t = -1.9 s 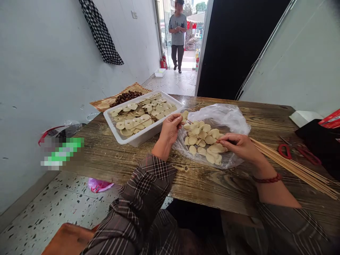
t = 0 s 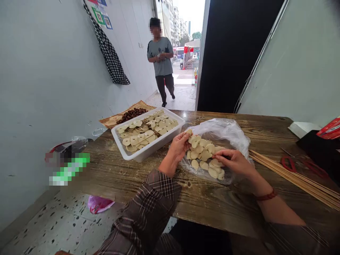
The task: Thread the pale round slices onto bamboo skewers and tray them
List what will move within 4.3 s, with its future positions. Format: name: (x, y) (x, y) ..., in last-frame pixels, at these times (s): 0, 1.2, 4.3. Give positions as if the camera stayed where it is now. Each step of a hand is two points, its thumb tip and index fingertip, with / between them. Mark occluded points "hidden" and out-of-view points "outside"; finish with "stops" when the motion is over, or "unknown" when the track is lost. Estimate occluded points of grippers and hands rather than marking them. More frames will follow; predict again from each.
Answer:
pale round slice: (188, 133) (186, 137) (193, 126)
left hand: (192, 133)/(192, 135) (189, 134)/(189, 137) (199, 141)/(197, 140)

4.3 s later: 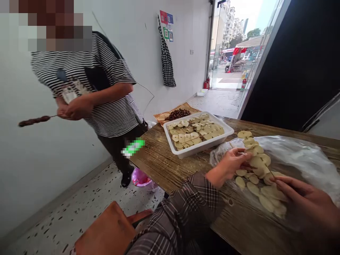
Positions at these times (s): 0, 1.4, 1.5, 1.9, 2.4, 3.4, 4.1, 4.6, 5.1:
bamboo skewer with pale slices: (257, 157) (294, 147) (295, 144) (242, 119) (210, 127) (209, 130) hidden hidden hidden
pale round slice: (245, 135) (306, 121) (311, 119) (255, 98) (226, 118) hidden hidden hidden hidden
left hand: (254, 154)/(248, 152) (294, 189)/(281, 190) (291, 186)/(278, 187) (227, 150)/(223, 151) (190, 138)/(190, 141) (214, 145)/(212, 146) (262, 160)/(258, 162) (255, 165)/(256, 169) (253, 163)/(254, 168)
right hand: (276, 181)/(271, 179) (280, 175)/(274, 175) (280, 175)/(273, 174) (279, 176)/(272, 171) (280, 175)/(272, 170) (291, 173)/(281, 169) outside unknown

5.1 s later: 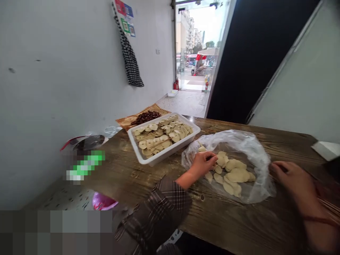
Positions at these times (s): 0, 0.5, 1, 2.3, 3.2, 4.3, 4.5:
bamboo skewer with pale slices: hidden (283, 166) (273, 159) (239, 160) (241, 159) (233, 162) (233, 161)
pale round slice: hidden hidden hidden hidden (216, 150) (228, 153) (227, 153)
left hand: (218, 158)/(219, 162) (218, 156)/(216, 161) (214, 151)/(213, 152) (230, 172)/(229, 171) (227, 155)/(221, 153) (228, 157)/(224, 155) (227, 156)/(224, 155)
right hand: (273, 164)/(271, 166) (281, 161)/(277, 163) (267, 158)/(260, 152) (240, 163)/(234, 162) (249, 162)/(243, 159) (240, 168)/(233, 166) (240, 168)/(233, 166)

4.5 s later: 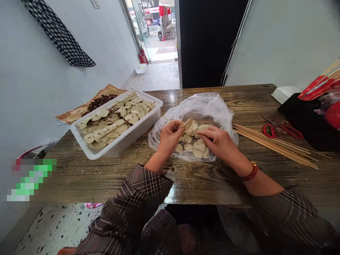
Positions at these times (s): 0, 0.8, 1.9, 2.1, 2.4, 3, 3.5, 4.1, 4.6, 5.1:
bamboo skewer with pale slices: (194, 131) (196, 131) (191, 133) (193, 133) (193, 133) (193, 130) (196, 129) (200, 123) (198, 124) (192, 130)
pale round slice: (187, 124) (189, 126) (190, 129) (191, 128) (192, 129) (191, 128) (196, 129) (204, 121) (203, 121) (197, 130)
left hand: (187, 128)/(184, 127) (189, 129)/(185, 128) (189, 130)/(187, 129) (189, 131)/(187, 129) (192, 133)/(191, 132) (185, 123)/(184, 127) (193, 129)/(192, 132) (177, 137)/(175, 136) (177, 131)/(177, 132) (177, 125)/(174, 121)
right hand: (201, 136)/(195, 136) (200, 135)/(197, 138) (199, 136)/(195, 138) (200, 136)/(196, 138) (199, 135)/(196, 138) (201, 135)/(197, 136) (202, 132)/(198, 134) (208, 127)/(204, 128) (208, 128)/(203, 129) (203, 135)/(199, 136)

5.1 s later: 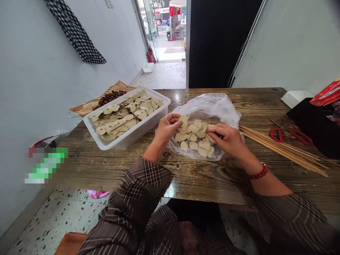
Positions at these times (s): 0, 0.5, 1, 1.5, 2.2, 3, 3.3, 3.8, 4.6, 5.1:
pale round slice: (183, 121) (183, 121) (184, 121) (185, 121) (187, 123) (196, 126) (196, 125) (195, 126) (195, 127) hidden
left hand: (184, 123)/(182, 119) (184, 122)/(181, 121) (186, 123)/(185, 124) (186, 122)/(184, 120) (187, 124)/(186, 122) (188, 126)/(190, 125) (191, 122)/(190, 119) (188, 119)/(189, 121) (193, 123)/(193, 123) (191, 121)/(193, 122)

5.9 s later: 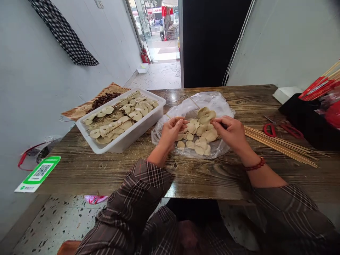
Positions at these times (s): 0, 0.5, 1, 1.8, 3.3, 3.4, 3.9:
bamboo skewer with pale slices: (203, 113) (203, 114) (202, 113) (197, 121) (195, 128) stops
pale round slice: (203, 113) (203, 113) (202, 113) (195, 121) (193, 127) stops
pale round slice: hidden hidden (179, 126) (176, 124) (176, 117) (177, 117) (174, 119)
left hand: (186, 120)/(186, 120) (180, 129)/(182, 130) (179, 137)/(179, 137) (178, 120)/(173, 119) (176, 119)/(176, 118) (177, 120)/(177, 119) (174, 118)/(174, 118)
right hand: (212, 123)/(209, 125) (213, 122)/(209, 124) (213, 122)/(209, 124) (208, 128)/(204, 130) (206, 132)/(203, 135) stops

